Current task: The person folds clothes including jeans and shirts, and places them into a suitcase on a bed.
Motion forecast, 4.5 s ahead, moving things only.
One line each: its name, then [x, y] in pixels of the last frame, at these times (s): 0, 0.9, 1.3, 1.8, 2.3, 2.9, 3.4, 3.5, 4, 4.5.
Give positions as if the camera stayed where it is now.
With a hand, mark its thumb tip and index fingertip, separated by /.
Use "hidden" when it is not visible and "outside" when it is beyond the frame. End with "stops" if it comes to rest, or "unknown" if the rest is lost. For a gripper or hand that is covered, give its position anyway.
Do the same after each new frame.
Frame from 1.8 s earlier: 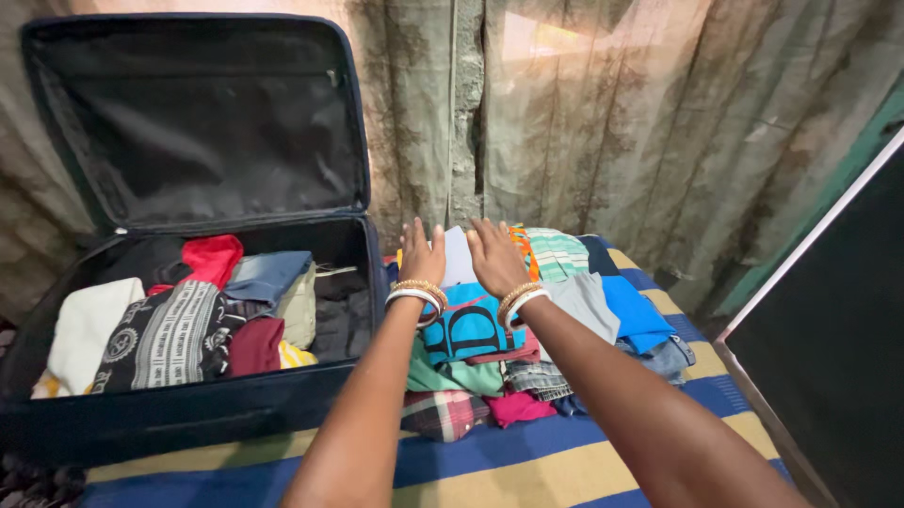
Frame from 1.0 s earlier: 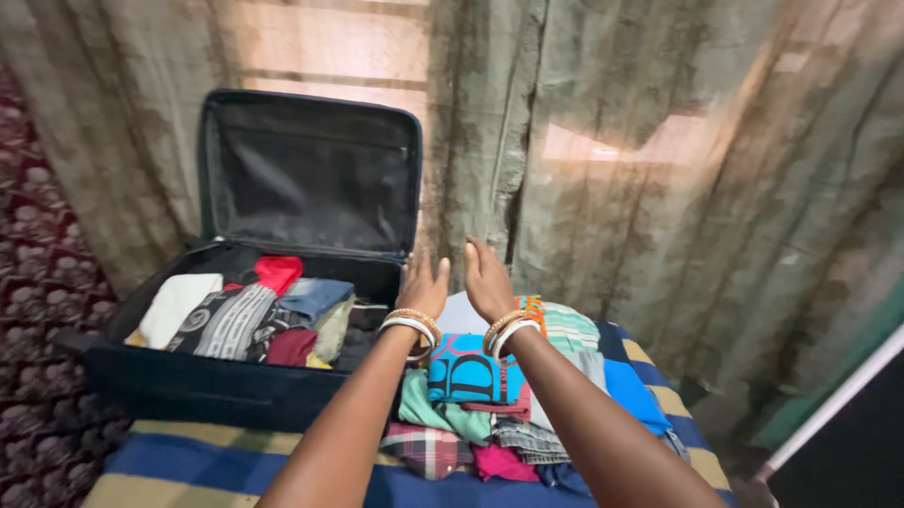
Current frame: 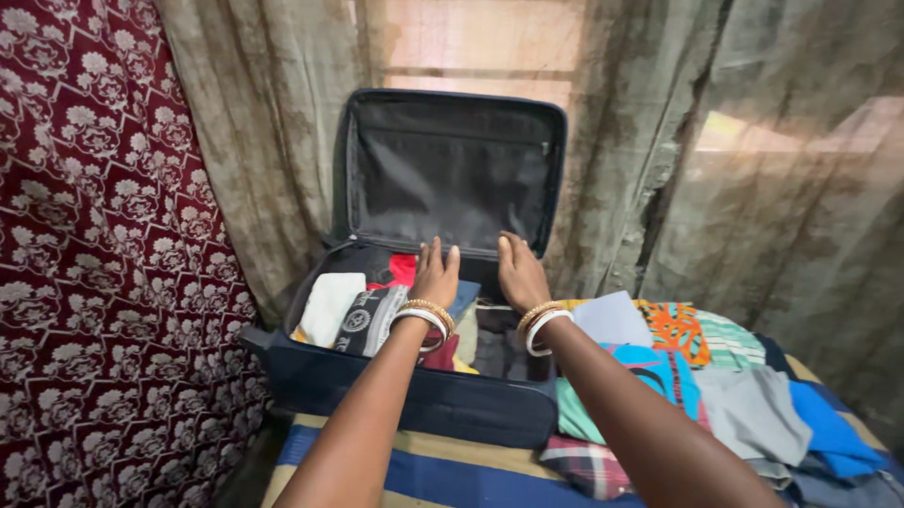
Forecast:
blue denim shorts: [465, 296] [465, 296] [465, 296] [454, 292] [457, 276] [459, 262] [501, 298] [508, 296] [571, 283] [605, 288]
left hand: [455, 250]/[434, 238] [436, 265]/[429, 262] [445, 292]/[439, 288] [451, 311]/[449, 298] [452, 317]/[448, 281] [473, 293]/[453, 248] [499, 266]/[493, 252] [497, 251]/[488, 234] [548, 202]/[558, 198] [586, 171]/[584, 181]
right hand: [503, 241]/[505, 233] [482, 265]/[486, 268] [466, 286]/[470, 290] [457, 314]/[464, 330] [456, 291]/[460, 303] [486, 241]/[483, 248] [511, 217]/[505, 222] [519, 214]/[513, 221] [600, 215]/[598, 208] [620, 314]/[629, 316]

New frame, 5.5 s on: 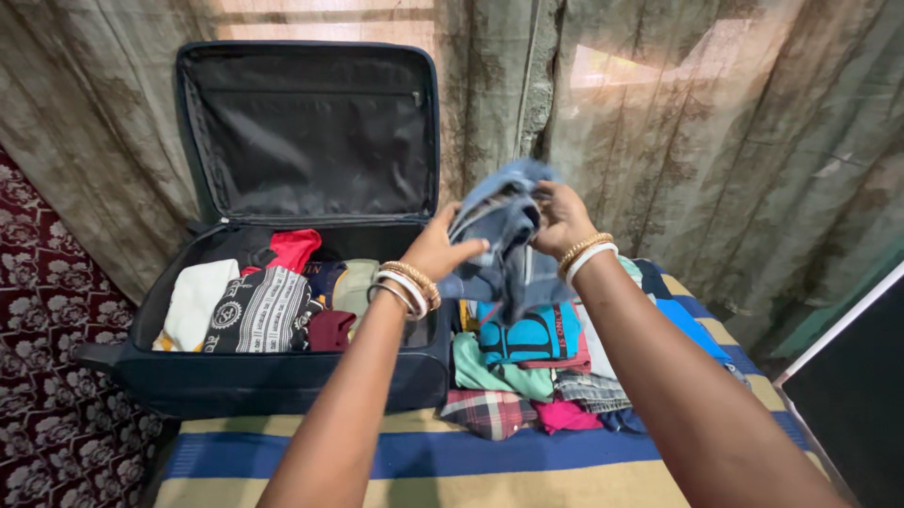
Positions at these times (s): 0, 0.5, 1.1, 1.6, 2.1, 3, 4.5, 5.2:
blue denim shorts: [504, 240] [488, 243] [491, 259] [465, 252] [477, 255] [458, 248] [474, 257] [491, 218]
left hand: [487, 245]/[474, 207] [437, 161]/[453, 174] [494, 185]/[468, 160] [436, 167]/[422, 159] [425, 146]/[379, 155] [413, 146]/[407, 125] [464, 167]/[456, 132] [439, 101]/[382, 78]
right hand: [537, 181]/[524, 183] [486, 210]/[483, 202] [489, 188]/[490, 177] [508, 230]/[507, 221] [467, 183]/[458, 163] [502, 219]/[497, 189] [478, 184]/[477, 161] [500, 156]/[495, 154]

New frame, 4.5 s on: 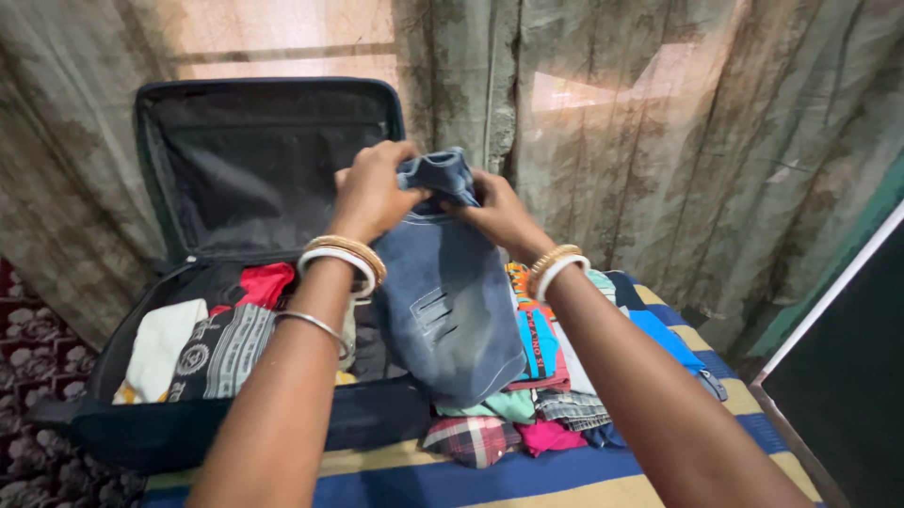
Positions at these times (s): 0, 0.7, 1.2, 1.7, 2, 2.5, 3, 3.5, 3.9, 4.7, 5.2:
blue denim shorts: [445, 282] [458, 242] [488, 266] [478, 282] [474, 301] [467, 282] [460, 299] [489, 268] [472, 258] [448, 268] [454, 278]
left hand: [429, 195]/[418, 161] [399, 132]/[341, 112] [435, 242]/[449, 248] [423, 246]/[429, 245] [408, 242]/[399, 234] [431, 258]/[403, 203] [419, 250]/[397, 221] [485, 366]/[473, 263] [477, 302]/[458, 273] [402, 267]/[431, 266] [428, 271]/[412, 246]
right hand: [443, 210]/[441, 187] [462, 183]/[458, 181] [497, 181]/[494, 188] [507, 235]/[512, 205] [507, 241]/[532, 191] [501, 274]/[512, 185] [492, 260]/[500, 244] [541, 208]/[541, 213] [527, 203]/[516, 210] [449, 276]/[475, 210] [474, 253]/[477, 240]

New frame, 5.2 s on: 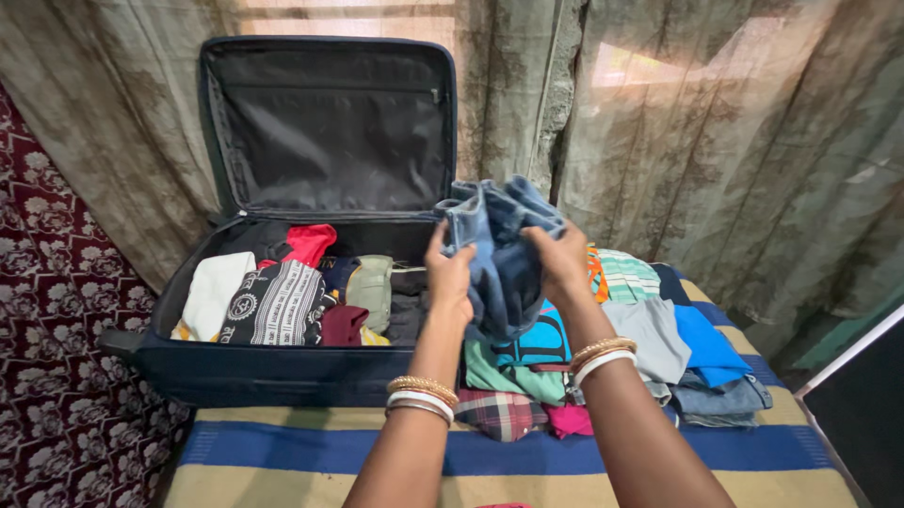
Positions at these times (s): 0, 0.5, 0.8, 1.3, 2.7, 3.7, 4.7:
blue denim shorts: [501, 254] [486, 247] [502, 251] [501, 253] [506, 291] [530, 251] [526, 239]
left hand: [475, 245]/[461, 217] [485, 253]/[479, 203] [499, 261]/[489, 236] [417, 224]/[430, 206] [451, 236]/[470, 240] [485, 235]/[475, 237] [498, 236]/[508, 226]
right hand: [525, 230]/[529, 217] [499, 210]/[502, 210] [526, 220]/[531, 213] [551, 218]/[559, 206] [541, 247]/[523, 257] [559, 216]/[552, 217] [530, 251]/[554, 213]

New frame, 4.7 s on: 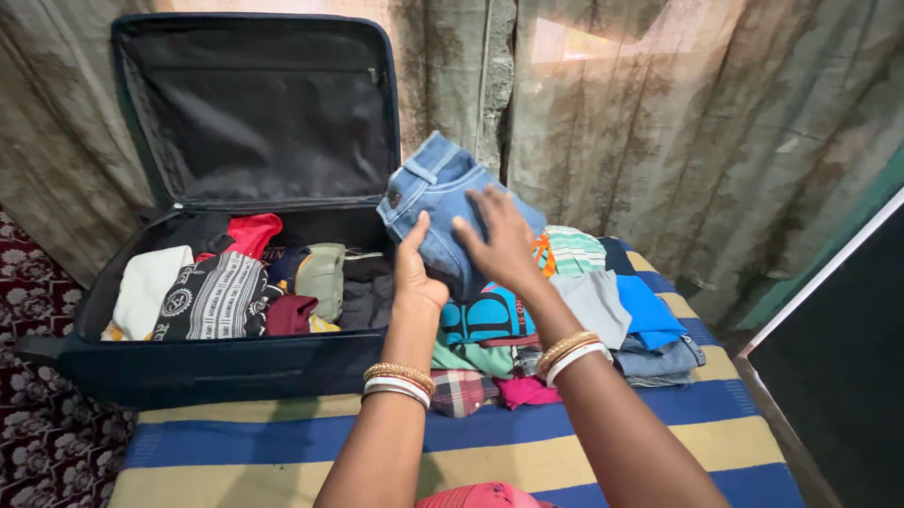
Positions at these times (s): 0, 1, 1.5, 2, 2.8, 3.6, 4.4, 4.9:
blue denim shorts: [455, 214] [471, 240] [516, 258] [575, 266] [580, 300] stops
left hand: [425, 213]/[437, 203] [391, 219]/[410, 220] [461, 248]/[459, 244] [523, 271]/[517, 261] [548, 297]/[524, 271] [571, 298]/[546, 268] [566, 307]/[545, 277] [485, 254]/[476, 252]
right hand: [459, 226]/[482, 187] [509, 242]/[506, 235] [546, 264]/[544, 253] [607, 270]/[603, 261] [599, 309]/[596, 299] [572, 290]/[571, 265] [573, 305]/[578, 280] [520, 271]/[526, 261]

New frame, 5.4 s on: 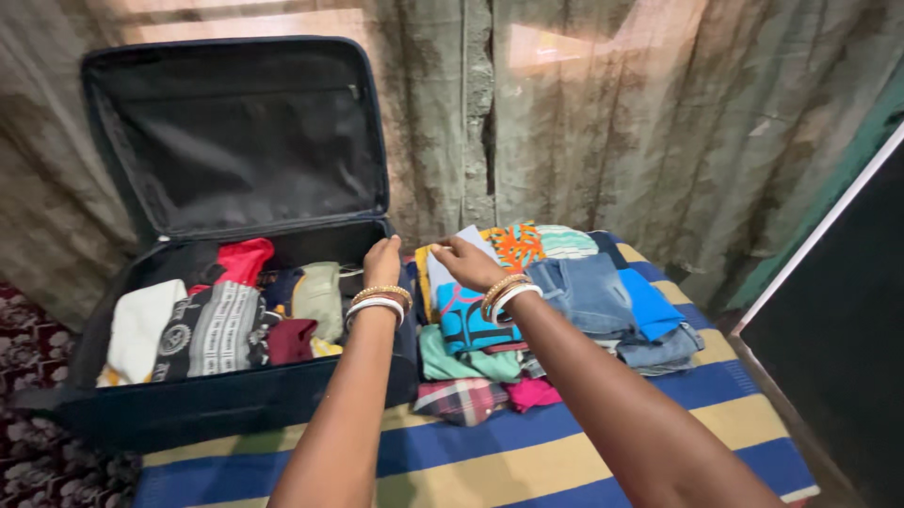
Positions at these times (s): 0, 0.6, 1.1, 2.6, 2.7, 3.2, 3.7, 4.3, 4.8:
black and white printed garment: [209, 332] [209, 332] [209, 332] [243, 335] [243, 331] [278, 296] [298, 261] [292, 238] [333, 257]
left hand: [395, 236]/[400, 249] [340, 255]/[342, 256] [287, 273]/[295, 277] [207, 330]/[187, 317] [207, 324]/[184, 313] [237, 278]/[219, 268] [263, 274]/[262, 258] [234, 234]/[238, 227] [290, 235]/[272, 208]
right hand: [432, 248]/[438, 243] [384, 255]/[384, 259] [353, 268]/[355, 274] [248, 329]/[279, 313] [244, 329]/[281, 309] [269, 271]/[282, 267] [259, 224]/[278, 226] [317, 240]/[339, 237] [328, 207]/[327, 210]

